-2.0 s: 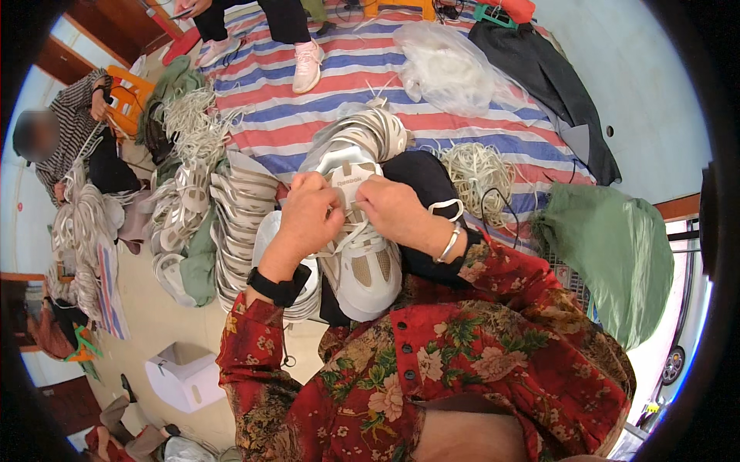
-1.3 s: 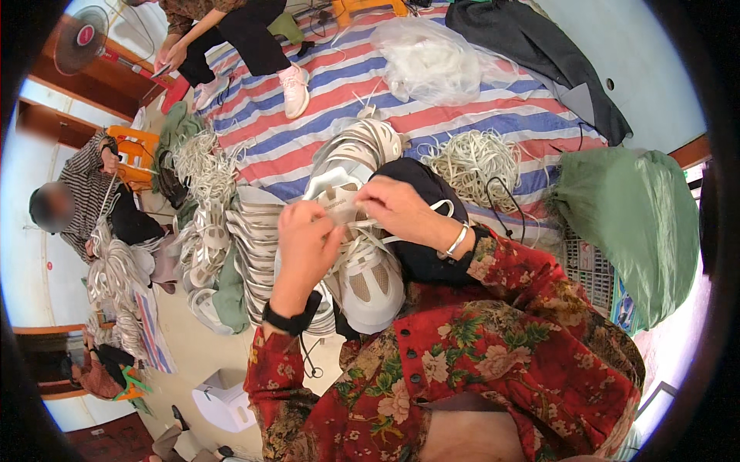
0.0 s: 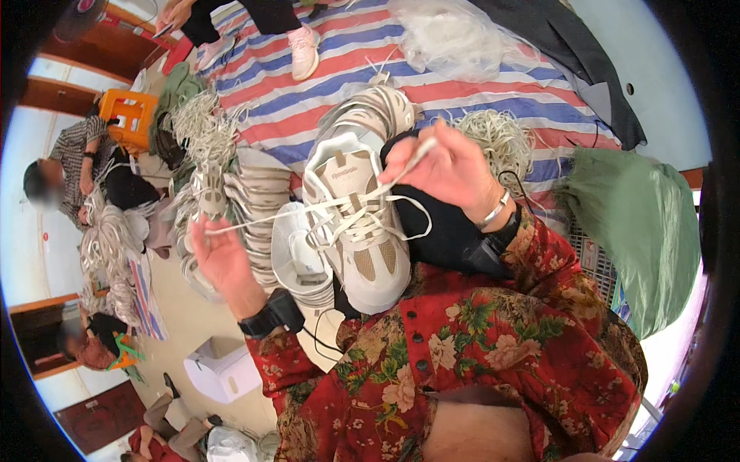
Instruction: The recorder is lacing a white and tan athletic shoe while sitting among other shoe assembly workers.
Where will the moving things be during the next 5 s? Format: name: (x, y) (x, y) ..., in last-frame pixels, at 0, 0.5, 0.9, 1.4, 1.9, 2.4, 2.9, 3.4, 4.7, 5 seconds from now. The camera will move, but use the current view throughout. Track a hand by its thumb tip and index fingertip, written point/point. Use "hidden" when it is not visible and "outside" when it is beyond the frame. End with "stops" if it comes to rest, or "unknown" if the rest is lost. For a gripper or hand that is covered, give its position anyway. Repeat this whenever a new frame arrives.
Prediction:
left hand: (190, 234)/(193, 221) (201, 243)/(212, 232) (334, 242)/(321, 238) (331, 214)/(322, 220) (329, 216)/(318, 211) (316, 214)/(311, 214) (205, 220)/(202, 213) (324, 217)/(321, 203) (331, 220)/(317, 222) (288, 218)/(287, 198)
right hand: (434, 125)/(445, 164) (535, 111)/(526, 121) (392, 185)/(385, 169) (421, 157)/(426, 154) (457, 139)/(460, 135) (389, 235)/(389, 227) (389, 206)/(387, 200) (383, 205)/(371, 190) (437, 221)/(445, 229) (497, 155)/(495, 138)

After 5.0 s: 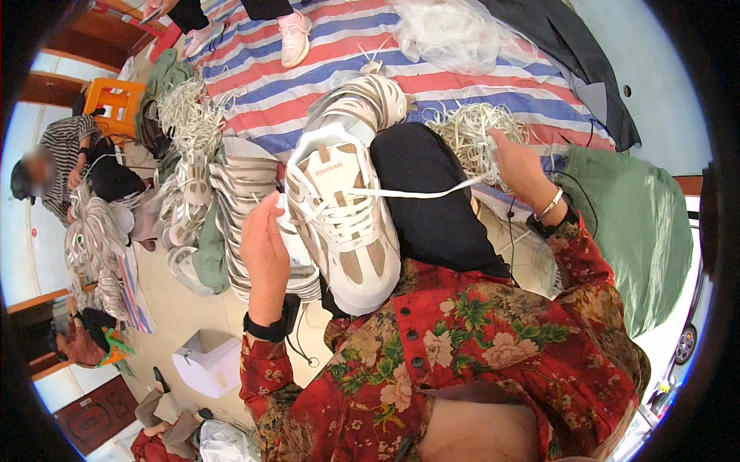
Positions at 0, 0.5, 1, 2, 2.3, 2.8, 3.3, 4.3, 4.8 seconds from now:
white shoelace: (351, 206) (348, 207) (348, 209) (348, 210) (350, 212) (377, 203) (420, 184) (345, 216) (346, 202)
left hand: (274, 214)/(272, 193) (299, 216)/(308, 221) (309, 213)/(314, 221) (300, 219)/(303, 203) (302, 211)/(309, 201) (358, 201)/(352, 196) (360, 207)/(354, 200) (304, 214)/(302, 203) (310, 215)/(309, 207)
right hand: (492, 151)/(491, 133) (378, 184)/(381, 186) (380, 189)/(380, 186) (373, 184)/(375, 180) (367, 181)/(373, 176) (374, 136)/(369, 134) unknown

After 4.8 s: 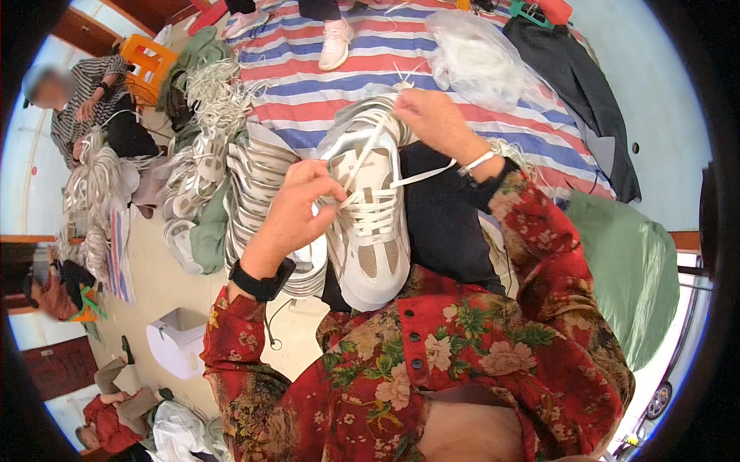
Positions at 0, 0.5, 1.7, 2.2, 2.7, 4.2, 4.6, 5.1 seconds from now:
white shoelace: (370, 199) (388, 191) (441, 193) (475, 178) (416, 187) (365, 204) stops
white and tan athletic shoe upper: (370, 225) (379, 231) (350, 220) (358, 217) (368, 219) (368, 219) (368, 219) (364, 226)
left hand: (334, 204)/(335, 195) (374, 189)/(362, 177) (316, 193)/(321, 182) (343, 182)/(353, 162) (282, 129)/(284, 147) (307, 195)/(314, 192) (318, 209)/(323, 217) (324, 194)/(320, 206)
right hand: (392, 105)/(399, 108) (414, 185)/(420, 193) (653, 97)/(647, 88) (685, 131)/(681, 134) (611, 118)/(605, 117) (403, 189)/(404, 185) stops

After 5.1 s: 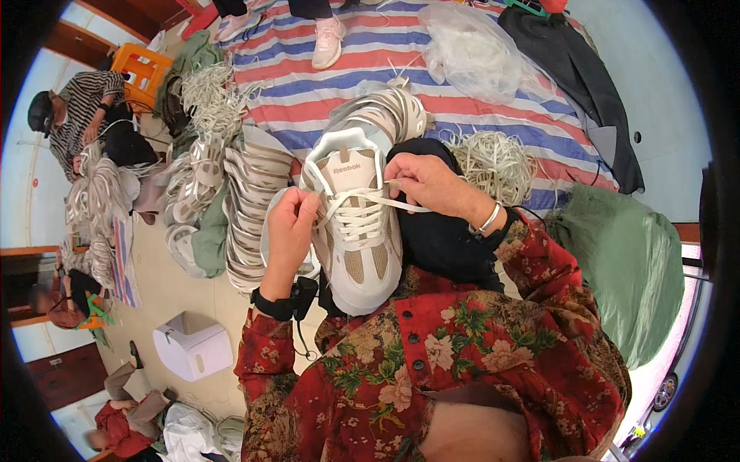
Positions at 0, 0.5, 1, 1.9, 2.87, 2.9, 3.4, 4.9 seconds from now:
white shoelace: (357, 208) (358, 208) (356, 209) (383, 197) (361, 204) (362, 203) (367, 199) (371, 196)
left hand: (316, 196)/(314, 208) (323, 191)/(312, 196) (308, 205)/(317, 185) (368, 191)/(352, 187) (346, 183)/(352, 178) (348, 183)/(353, 180) (338, 196)/(351, 185) (316, 197)/(325, 180)
right hand: (397, 185)/(392, 183) (395, 184)/(391, 180) (395, 178)/(384, 178) (396, 78)/(384, 88) (388, 187)/(382, 176) (391, 181)/(384, 171) (409, 162)/(401, 158) (447, 111)/(449, 111)

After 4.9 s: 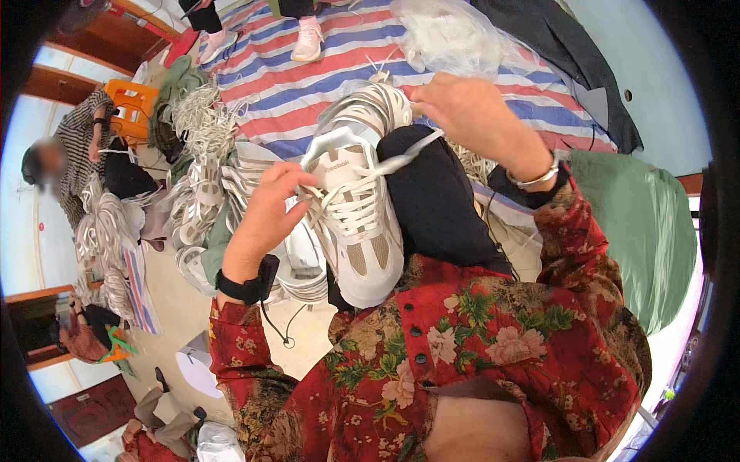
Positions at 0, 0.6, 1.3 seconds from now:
white shoelace: (358, 193) (355, 214) (364, 199)
left hand: (307, 201)/(313, 183) (301, 202)/(301, 194) (346, 192)/(325, 192)
right hand: (419, 97)/(422, 97) (323, 195)/(321, 193) (378, 160)/(374, 174)

